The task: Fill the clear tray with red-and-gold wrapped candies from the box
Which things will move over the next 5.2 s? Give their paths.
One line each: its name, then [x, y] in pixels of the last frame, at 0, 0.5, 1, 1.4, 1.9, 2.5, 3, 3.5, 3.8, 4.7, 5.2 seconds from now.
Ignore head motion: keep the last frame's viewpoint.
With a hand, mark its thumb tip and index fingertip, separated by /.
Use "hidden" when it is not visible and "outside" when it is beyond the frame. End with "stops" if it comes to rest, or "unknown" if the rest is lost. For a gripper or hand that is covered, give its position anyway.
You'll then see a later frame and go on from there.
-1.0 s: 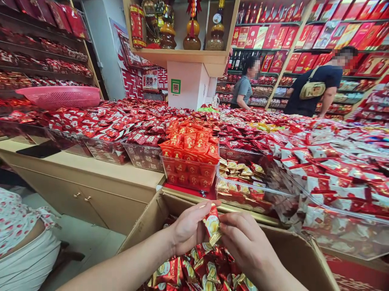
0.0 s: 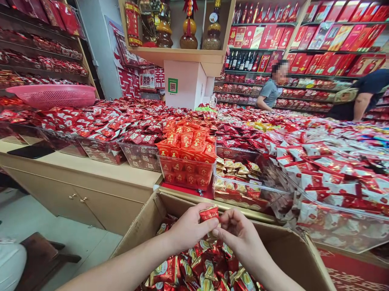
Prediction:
red-and-gold wrapped candy: [217, 229] [252, 168] [250, 166] hidden hidden hidden hidden hidden hidden hidden hidden
red-and-gold wrapped candy: [208, 215] [205, 210] [204, 214] [203, 216] [205, 220] [204, 219] [208, 211] [206, 210] [240, 166] [221, 163] hidden
left hand: [220, 220]/[220, 207] [213, 209]/[210, 201] [212, 215]/[212, 208] [212, 216]/[213, 210] [212, 221]/[211, 214] [211, 222]/[211, 213] [210, 209]/[210, 196] [206, 202]/[207, 195] [199, 192]/[206, 199] [206, 203]/[207, 208] [207, 207]/[207, 208]
right hand: [214, 230]/[222, 224] [242, 181]/[238, 181] [250, 185]/[249, 187] [251, 190]/[250, 192] [243, 183]/[240, 185] [234, 183]/[232, 186] [225, 186]/[223, 185] [215, 227]/[208, 220] [243, 178]/[243, 178] [228, 169]/[226, 169] [232, 168]/[221, 170]

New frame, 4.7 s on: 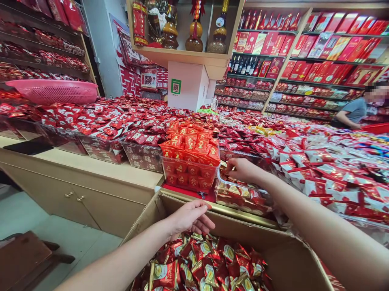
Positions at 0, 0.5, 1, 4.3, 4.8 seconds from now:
left hand: [210, 206]/[210, 211] [211, 211]/[210, 211] [211, 212]/[210, 212] outside/[200, 261] [212, 286]/[216, 265]
right hand: [231, 172]/[229, 172] [236, 172]/[224, 173] [233, 180]/[219, 177] [217, 279]/[213, 267] [225, 274]/[217, 271]

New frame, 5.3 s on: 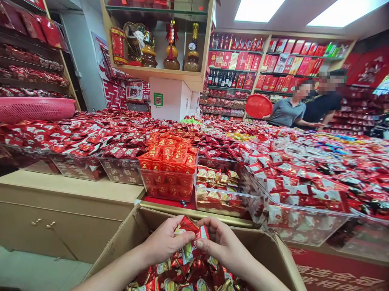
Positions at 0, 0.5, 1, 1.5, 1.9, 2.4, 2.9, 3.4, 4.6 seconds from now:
red-and-white wrapped candy: [196, 241] [198, 233] [198, 236] [193, 231] [213, 216] [218, 188] [221, 173] hidden hidden
left hand: [195, 234]/[198, 232] [197, 228]/[194, 211] [197, 232]/[195, 218] [195, 227]/[193, 215] [186, 217]/[189, 220] [189, 226]/[188, 223] [190, 228]/[188, 226] [191, 229]/[190, 226] [181, 211]/[198, 214]
right hand: [198, 243]/[197, 227] [207, 225]/[208, 216] [206, 229]/[209, 218] [197, 254]/[198, 229] [219, 223]/[211, 211] [226, 172]/[223, 170] [224, 180]/[222, 175] [226, 184]/[220, 166] [196, 239]/[192, 239]

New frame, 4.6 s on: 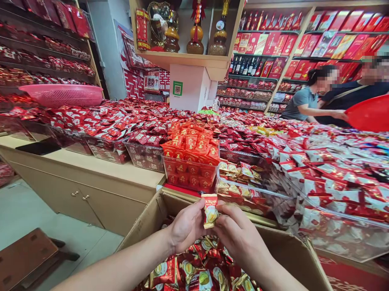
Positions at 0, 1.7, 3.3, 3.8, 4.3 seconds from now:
red-and-gold wrapped candy: [210, 211] [246, 173] hidden hidden hidden
left hand: [205, 200]/[223, 205] [207, 203]/[222, 224] [219, 258]/[222, 249] unknown
right hand: [220, 228]/[217, 228] [252, 187]/[246, 188] [252, 179]/[250, 172] [207, 246]/[206, 246] [219, 264]/[210, 260]

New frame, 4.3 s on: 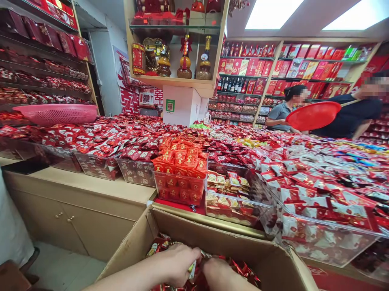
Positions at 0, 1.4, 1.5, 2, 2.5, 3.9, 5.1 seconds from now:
red-and-gold wrapped candy: hidden [206, 236] [206, 233] [206, 227] [210, 206] hidden hidden
red-and-gold wrapped candy: hidden [200, 278] [203, 272] [206, 259] [196, 249] [202, 243] [205, 229]
red-and-white wrapped candy: hidden [190, 264] [192, 262] [190, 262] [182, 245] [187, 244] [184, 245]
left hand: [186, 276]/[195, 264] [208, 240]/[218, 249] [209, 239]/[219, 240] [210, 239]/[216, 237] [197, 219]/[202, 233] [199, 227]/[204, 231] [204, 224]/[206, 220]
right hand: [212, 286]/[203, 282] [213, 228]/[211, 232] [212, 227]/[210, 234] [215, 229]/[218, 228] [225, 214]/[218, 209] [240, 203]/[236, 198] [213, 233]/[215, 230]

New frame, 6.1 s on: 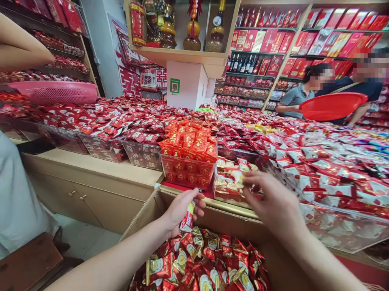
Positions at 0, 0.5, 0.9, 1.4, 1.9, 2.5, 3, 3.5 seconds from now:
red-and-white wrapped candy: [188, 217] [187, 216] [186, 215] [196, 220] [203, 214] hidden hidden [256, 164]
left hand: [199, 189]/[203, 198] [198, 190]/[202, 199] [196, 188]/[202, 199] [199, 192]/[209, 201] [206, 202]/[208, 194] [211, 211]/[216, 220] [191, 282]/[202, 250] [199, 275]/[205, 257]
right hand: [246, 188]/[241, 183] [237, 181]/[239, 181] [235, 179]/[237, 182] [197, 242]/[197, 225] [209, 230]/[203, 223] [254, 156]/[254, 159] [250, 164]/[247, 166] [215, 251]/[212, 240]

